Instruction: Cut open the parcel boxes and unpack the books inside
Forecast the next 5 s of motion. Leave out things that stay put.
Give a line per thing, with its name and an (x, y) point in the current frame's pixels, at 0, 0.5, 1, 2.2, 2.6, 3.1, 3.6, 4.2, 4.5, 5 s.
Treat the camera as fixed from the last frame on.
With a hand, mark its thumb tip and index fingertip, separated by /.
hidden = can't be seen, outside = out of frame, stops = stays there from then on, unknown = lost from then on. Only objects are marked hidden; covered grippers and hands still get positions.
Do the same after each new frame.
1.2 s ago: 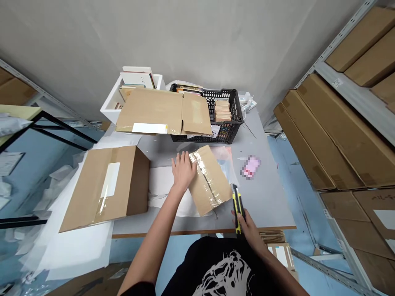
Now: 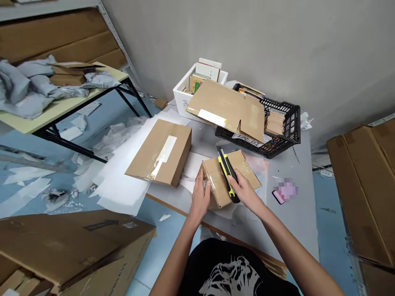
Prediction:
small taped cardboard box: (228, 178) (221, 179) (219, 179) (234, 179) (238, 178) (237, 180) (234, 185) (241, 189) stops
yellow and black utility knife: (228, 175) (206, 187) (204, 193) (239, 197) (242, 191) (238, 192) (230, 208) (241, 225) (246, 229) (277, 230)
left hand: (207, 181)/(201, 168) (190, 175)/(188, 164) (192, 165)/(200, 168) (216, 161)/(217, 170) (220, 158)/(219, 168) (217, 160)/(216, 168) (209, 170)/(210, 176) (217, 177)/(216, 186) (219, 178)/(217, 187) (207, 181)/(215, 182)
right hand: (229, 176)/(226, 177) (219, 204)/(206, 184) (217, 211)/(203, 188) (258, 220)/(240, 194) (259, 211)/(242, 188) (259, 215)/(235, 188) (254, 231)/(227, 205) (265, 248)/(237, 221) (272, 255)/(241, 226) (276, 235)/(271, 223)

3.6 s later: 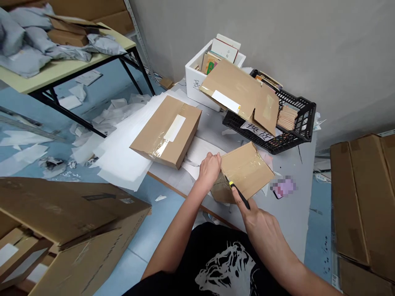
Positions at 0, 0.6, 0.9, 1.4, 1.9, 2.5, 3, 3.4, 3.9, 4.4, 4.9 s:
small taped cardboard box: (242, 173) (248, 178) (249, 180) (247, 178) (251, 182) (247, 200) (247, 200) (247, 200) (243, 199) (229, 187) (236, 189)
yellow and black utility knife: (238, 193) (245, 211) (249, 215) (280, 220) (287, 197) (267, 175) (253, 176) (254, 177) (255, 179) (262, 182) (259, 191)
left hand: (218, 155)/(216, 162) (225, 163)/(221, 172) (226, 165)/(223, 174) (214, 166)/(220, 168) (233, 177)/(228, 165) (243, 182)/(233, 164) (243, 185)/(235, 166) (241, 185)/(237, 167) (223, 175)/(221, 169) (213, 156)/(209, 161) (252, 179)/(241, 171)
right hand: (258, 218)/(234, 191) (266, 235)/(241, 207) (272, 241)/(245, 212) (278, 224)/(274, 213) (290, 196)/(281, 187) (268, 178)/(264, 177) (254, 182)/(252, 180) (255, 184)/(252, 183) (256, 183)/(253, 182) (263, 183)/(257, 181) (260, 192)/(258, 192)

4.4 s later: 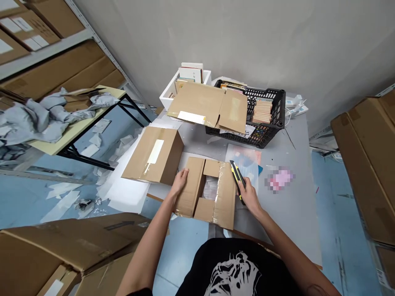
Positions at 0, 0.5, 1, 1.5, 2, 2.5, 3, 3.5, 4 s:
small taped cardboard box: (207, 192) (215, 192) (210, 186) (207, 184) (206, 180) (206, 176) stops
yellow and black utility knife: (238, 180) (249, 189) (251, 198) (251, 198) (251, 198) (251, 196) (253, 190) (247, 167) (247, 171)
left hand: (190, 167)/(191, 172) (231, 180)/(221, 175) (232, 193)/(229, 176) (237, 178)/(227, 176) (234, 180)/(227, 176) (232, 182)/(228, 175) (230, 185)/(228, 175) (230, 186)/(228, 176) (229, 182)/(225, 181)
right hand: (238, 181)/(238, 180) (250, 190)/(250, 190) (237, 168)/(236, 154) unknown

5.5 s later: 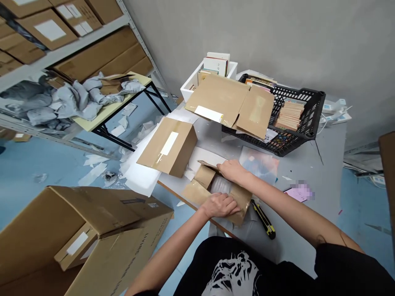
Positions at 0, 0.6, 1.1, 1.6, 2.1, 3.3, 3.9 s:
small taped cardboard box: (218, 192) (219, 200) (223, 204) (221, 196) (220, 195) (215, 204) (223, 180)
plastic-wrapped bundle of books: (221, 186) (221, 186) (221, 186) (221, 186) (221, 186) (221, 186) (227, 174)
left hand: (241, 209)/(230, 205) (208, 182)/(210, 180) (213, 168)/(216, 159) (204, 154)/(204, 159) (204, 162)/(205, 164) (200, 207)/(190, 194) (192, 177)/(198, 167)
right hand: (219, 171)/(217, 167) (236, 190)/(232, 191) (241, 200)/(237, 201) (254, 200)/(249, 199) (248, 192)/(247, 178) (231, 172)/(231, 168) (250, 169)/(248, 165)

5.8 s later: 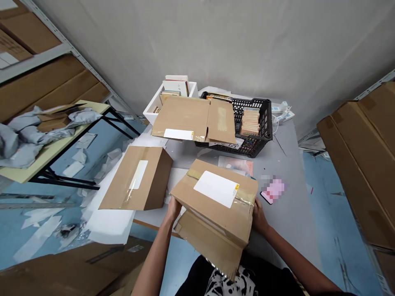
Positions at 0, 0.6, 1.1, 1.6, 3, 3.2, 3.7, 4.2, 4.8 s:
small taped cardboard box: (214, 206) (216, 213) (221, 212) (230, 204) (224, 198) (224, 198) (225, 197) stops
yellow and black utility knife: (259, 232) (259, 232) (265, 236) (271, 240) (219, 175) (220, 177) (213, 178) (208, 170) (222, 169)
left hand: (181, 188)/(187, 190) (178, 182)/(185, 183) (190, 197)/(180, 194) (217, 200)/(211, 195) (223, 205)/(223, 208) (224, 206)/(222, 211) stops

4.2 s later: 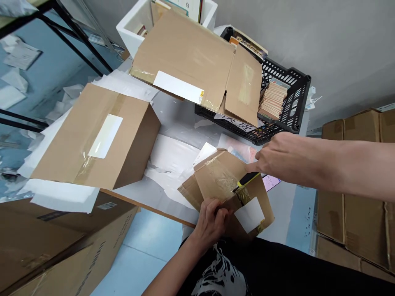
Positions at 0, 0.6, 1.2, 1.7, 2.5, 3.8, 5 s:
small taped cardboard box: (231, 194) (233, 194) (240, 204) (242, 201) (244, 204) (241, 184) (220, 170)
yellow and black utility knife: (247, 179) (261, 176) (278, 212) (269, 207) (282, 240) (369, 286) (335, 225)
left hand: (228, 209)/(227, 216) (229, 208)/(229, 214) (226, 192)/(224, 181) (231, 181)/(230, 171) (228, 186)/(226, 175) (266, 202)/(277, 179) (231, 169)/(228, 145)
right hand: (255, 164)/(254, 165) (278, 157)/(268, 166) (272, 207)/(264, 182) (258, 208)/(245, 183) (272, 234)/(251, 207) (307, 253)/(283, 223) (260, 208)/(258, 188)

